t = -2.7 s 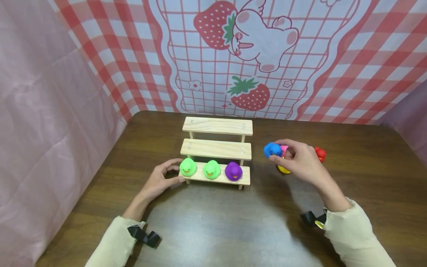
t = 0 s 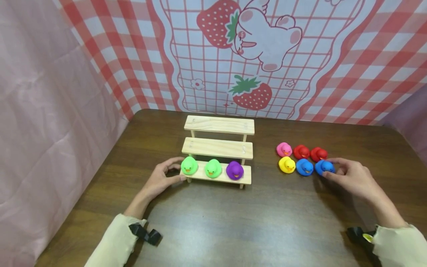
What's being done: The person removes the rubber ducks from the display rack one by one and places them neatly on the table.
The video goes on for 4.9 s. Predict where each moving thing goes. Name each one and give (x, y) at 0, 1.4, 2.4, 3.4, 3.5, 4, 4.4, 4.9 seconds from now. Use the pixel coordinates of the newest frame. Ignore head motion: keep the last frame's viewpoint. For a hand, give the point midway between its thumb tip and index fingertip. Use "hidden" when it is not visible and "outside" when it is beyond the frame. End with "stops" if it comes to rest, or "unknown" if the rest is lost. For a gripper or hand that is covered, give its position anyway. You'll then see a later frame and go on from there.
right hand: (330, 166) (328, 163) (292, 160) (260, 158) (259, 158) (253, 163) (244, 167) (241, 171)

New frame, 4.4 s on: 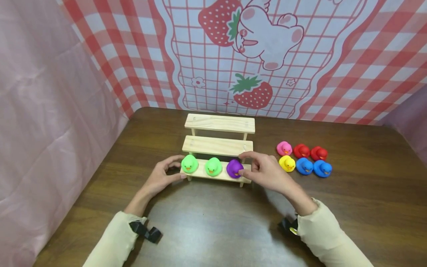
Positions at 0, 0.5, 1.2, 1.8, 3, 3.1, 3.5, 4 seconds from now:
purple rubber duck: (235, 168) (235, 168) (237, 167) (245, 166) (272, 165) (275, 166) (284, 167) (291, 173)
right hand: (245, 166) (241, 170) (242, 170) (250, 168) (277, 167) (280, 167) (290, 169) (297, 175)

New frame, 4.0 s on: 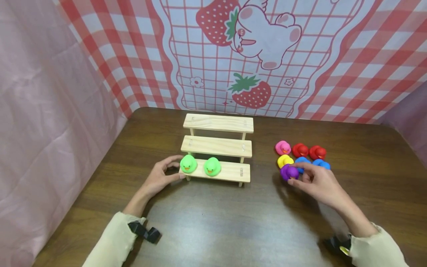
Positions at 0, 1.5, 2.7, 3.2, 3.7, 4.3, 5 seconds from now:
right hand: (296, 174) (295, 181) (282, 162) (262, 158) (248, 157) (233, 158) (220, 164)

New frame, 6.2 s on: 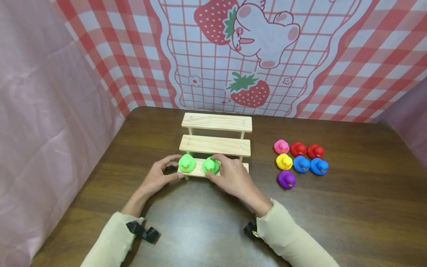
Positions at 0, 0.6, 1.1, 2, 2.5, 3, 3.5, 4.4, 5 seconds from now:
green rubber duck: (211, 166) (211, 166) (211, 165) (212, 163) (220, 162) (235, 162) (249, 160) (274, 161) (295, 164)
right hand: (214, 166) (214, 167) (214, 166) (216, 164) (224, 164) (240, 164) (254, 163) (279, 163) (300, 167)

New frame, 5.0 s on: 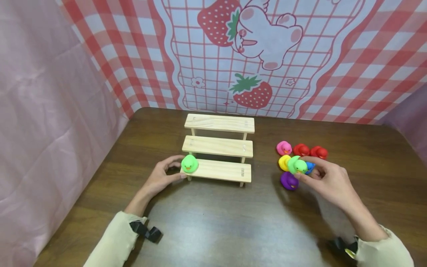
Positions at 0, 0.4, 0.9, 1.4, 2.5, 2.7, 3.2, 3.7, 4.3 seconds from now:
green rubber duck: (298, 165) (308, 168) (313, 175) (311, 179) (307, 183) stops
right hand: (302, 169) (313, 170) (319, 175) (317, 179) (313, 184) (314, 182) (305, 172) (287, 169) (265, 164)

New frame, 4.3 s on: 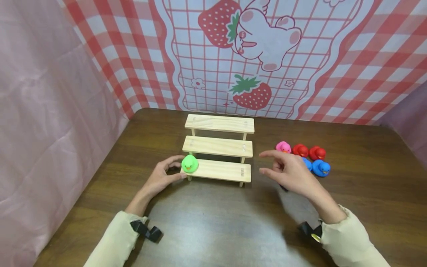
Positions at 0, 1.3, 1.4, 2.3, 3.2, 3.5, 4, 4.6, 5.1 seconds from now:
right hand: (265, 164) (220, 159) (217, 159) (204, 160) (193, 164) (193, 165) (193, 165) (193, 165) (199, 165)

